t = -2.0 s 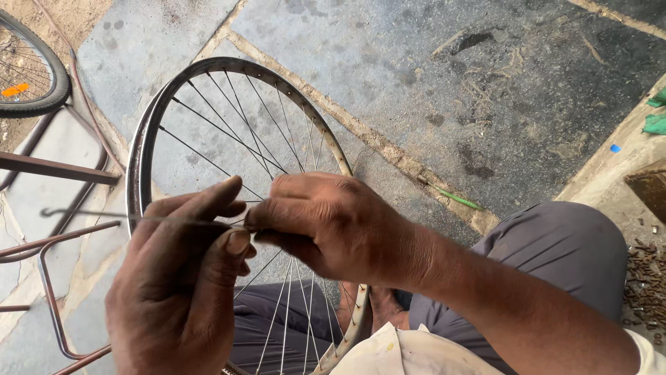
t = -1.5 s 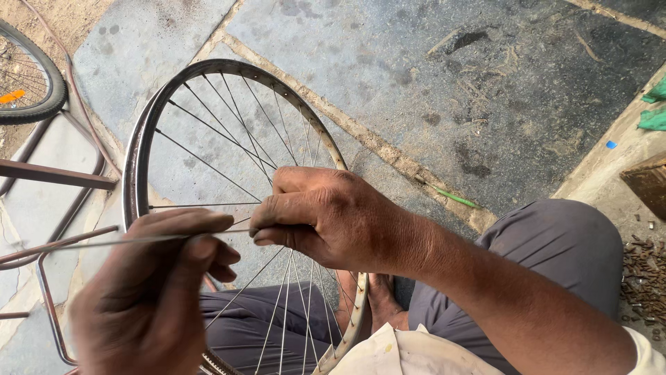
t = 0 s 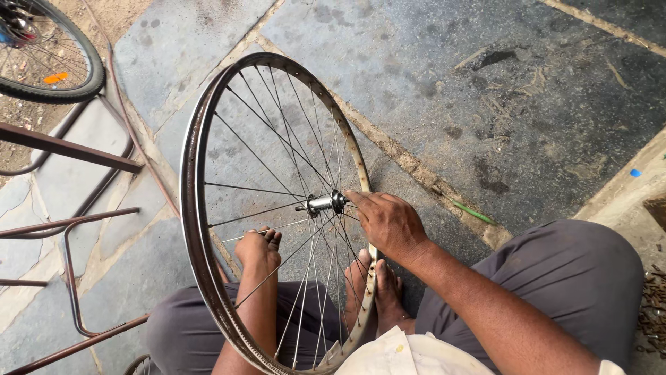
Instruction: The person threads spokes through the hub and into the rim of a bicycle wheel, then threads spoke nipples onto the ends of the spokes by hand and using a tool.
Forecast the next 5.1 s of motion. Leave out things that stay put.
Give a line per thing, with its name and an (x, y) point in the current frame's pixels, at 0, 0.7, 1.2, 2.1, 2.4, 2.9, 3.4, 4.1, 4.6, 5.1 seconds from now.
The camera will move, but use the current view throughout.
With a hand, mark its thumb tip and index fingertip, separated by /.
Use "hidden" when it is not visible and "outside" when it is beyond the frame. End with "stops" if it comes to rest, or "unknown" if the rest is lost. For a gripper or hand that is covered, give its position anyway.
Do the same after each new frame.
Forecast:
thin steel spoke: (265, 230) (269, 229) (296, 217) (313, 213) stops
left hand: (250, 226)/(253, 222) (245, 230)/(248, 229) (278, 212)/(287, 215) (286, 220)/(294, 219) (286, 219)/(294, 218) (286, 219)/(297, 217) (289, 220)/(301, 218) (297, 220)/(302, 217) (304, 218)/(310, 213) (294, 226)/(302, 217)
right hand: (357, 212)/(349, 191) (355, 212)/(346, 190) (354, 213)/(345, 190) (329, 222)/(320, 200) (322, 213)/(320, 200) (322, 212)/(319, 197) (326, 212)/(323, 197) (324, 212)/(324, 196) (330, 216)/(328, 195) (326, 213)/(323, 198)

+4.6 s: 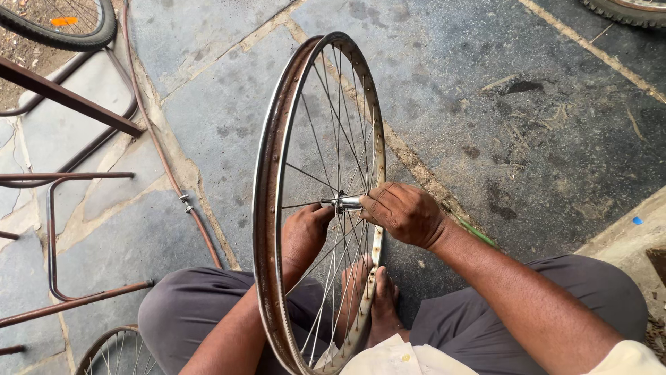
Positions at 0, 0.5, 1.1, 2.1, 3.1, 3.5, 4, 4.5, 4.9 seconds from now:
left hand: (328, 215)/(333, 211) (313, 221)/(321, 213) (314, 218)/(323, 211) (320, 212)/(330, 205) (326, 215)/(334, 210) (332, 215)/(330, 211) (320, 207)/(322, 206) (322, 212)/(320, 216) (319, 214)/(322, 215)
right hand: (361, 218)/(362, 197) (356, 214)/(355, 199) (353, 213)/(359, 201) (359, 216)/(361, 199) (368, 218)/(364, 202) (377, 210)/(366, 205) (367, 214)/(365, 202) (362, 212)/(364, 204) (362, 207)/(366, 204)

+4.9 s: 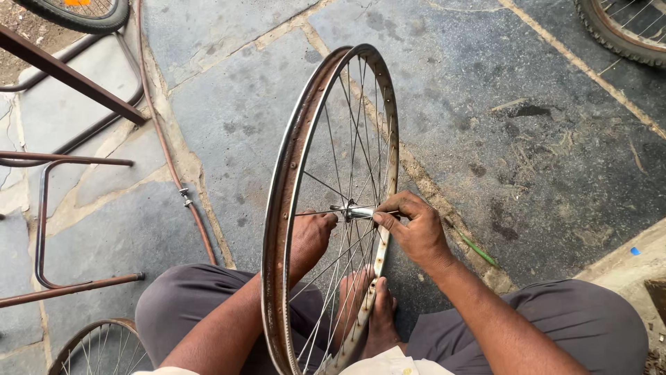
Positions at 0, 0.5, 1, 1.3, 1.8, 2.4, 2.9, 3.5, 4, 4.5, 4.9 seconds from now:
rusty spoked bicycle wheel without tire: (338, 214) (345, 213) (354, 212) (347, 208) (343, 212) (358, 214) (348, 214) (336, 207) (331, 205) (337, 205) (337, 206)
thin steel spoke: (364, 215) (367, 215) (384, 211) (382, 210) (434, 204) (396, 259) (342, 264) (320, 221) hidden hidden hidden
left hand: (327, 221)/(329, 222) (310, 212)/(319, 219) (319, 220)/(318, 221) (340, 233)/(345, 237) (355, 240)/(346, 220) (359, 241)/(353, 226) (328, 234)/(331, 227) (229, 230)/(245, 207) (400, 302)/(396, 292) stops
right hand: (375, 218)/(379, 215) (397, 204)/(393, 207) (410, 201)/(400, 209) (404, 201)/(396, 208) (456, 196)/(445, 203) (387, 262)/(399, 259) (323, 295)/(329, 266) (398, 284)/(400, 262) outside outside outside

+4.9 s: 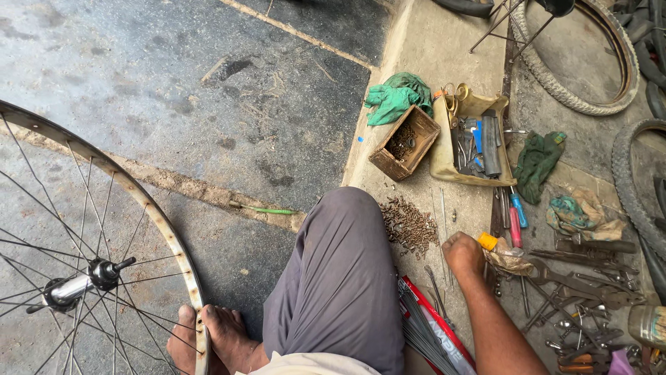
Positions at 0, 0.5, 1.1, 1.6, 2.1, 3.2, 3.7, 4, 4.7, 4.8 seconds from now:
rusty spoked bicycle wheel without tire: (69, 286) (60, 286) outside (14, 316) (22, 313) (33, 309) (56, 295) (27, 309) outside outside
thin steel spoke: (446, 260) (445, 260) outside outside (9, 348) (88, 294) (130, 269) (197, 287) outside outside
left hand: (230, 314)/(221, 304) (223, 317)/(213, 305) outside outside outside/(7, 327) (64, 317)/(98, 311) (67, 296)/(83, 297) outside outside outside
right hand: (442, 241)/(446, 240) (435, 241)/(449, 239) (130, 286)/(114, 268) (132, 276)/(113, 255) (149, 281)/(124, 258) (136, 259)/(129, 255) (271, 212)/(268, 204) (287, 315)/(268, 288) (6, 338)/outside (3, 332)/outside

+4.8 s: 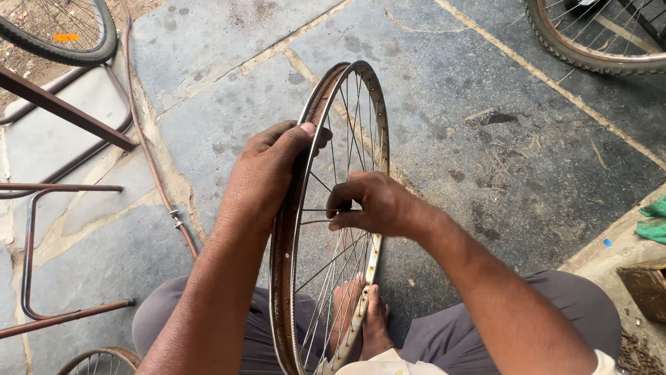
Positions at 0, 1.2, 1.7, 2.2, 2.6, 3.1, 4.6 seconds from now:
rusty spoked bicycle wheel without tire: (333, 218) (332, 221) (339, 220) (355, 212) (336, 202) (346, 201) (340, 201)
thin steel spoke: (319, 222) (336, 187) (345, 228) (345, 214) (307, 202) (326, 200) hidden
left hand: (305, 130)/(317, 143) (296, 133)/(317, 132) (315, 221)/(330, 210) (306, 205)/(317, 193) (380, 273)/(387, 277) (374, 275)/(386, 279) (379, 287)/(382, 287)
right hand: (331, 223)/(332, 209) (333, 203)/(341, 174) (344, 250)/(345, 227) (404, 289)/(401, 260) outside outside outside

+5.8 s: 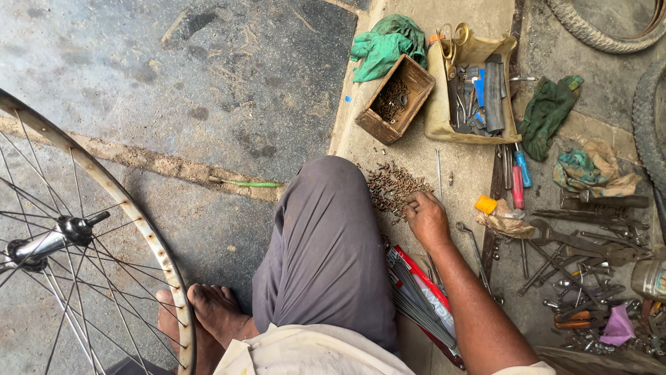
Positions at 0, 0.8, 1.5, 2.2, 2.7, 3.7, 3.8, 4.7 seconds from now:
rusty spoked bicycle wheel without tire: (42, 246) (41, 246) (43, 245) (49, 245) (22, 255) outside outside outside
small metal spoke nipple: hidden hidden (403, 199) (401, 193) (365, 185) outside outside outside
left hand: (188, 287)/(193, 280) (187, 289)/(191, 283) (179, 299)/(182, 291) (189, 286)/(189, 278) (145, 300)/(141, 275) outside outside outside
right hand: (408, 208)/(409, 201) (414, 211)/(413, 205) (407, 210)/(402, 202) (413, 190)/(407, 185) (372, 193)/(380, 186) outside outside outside

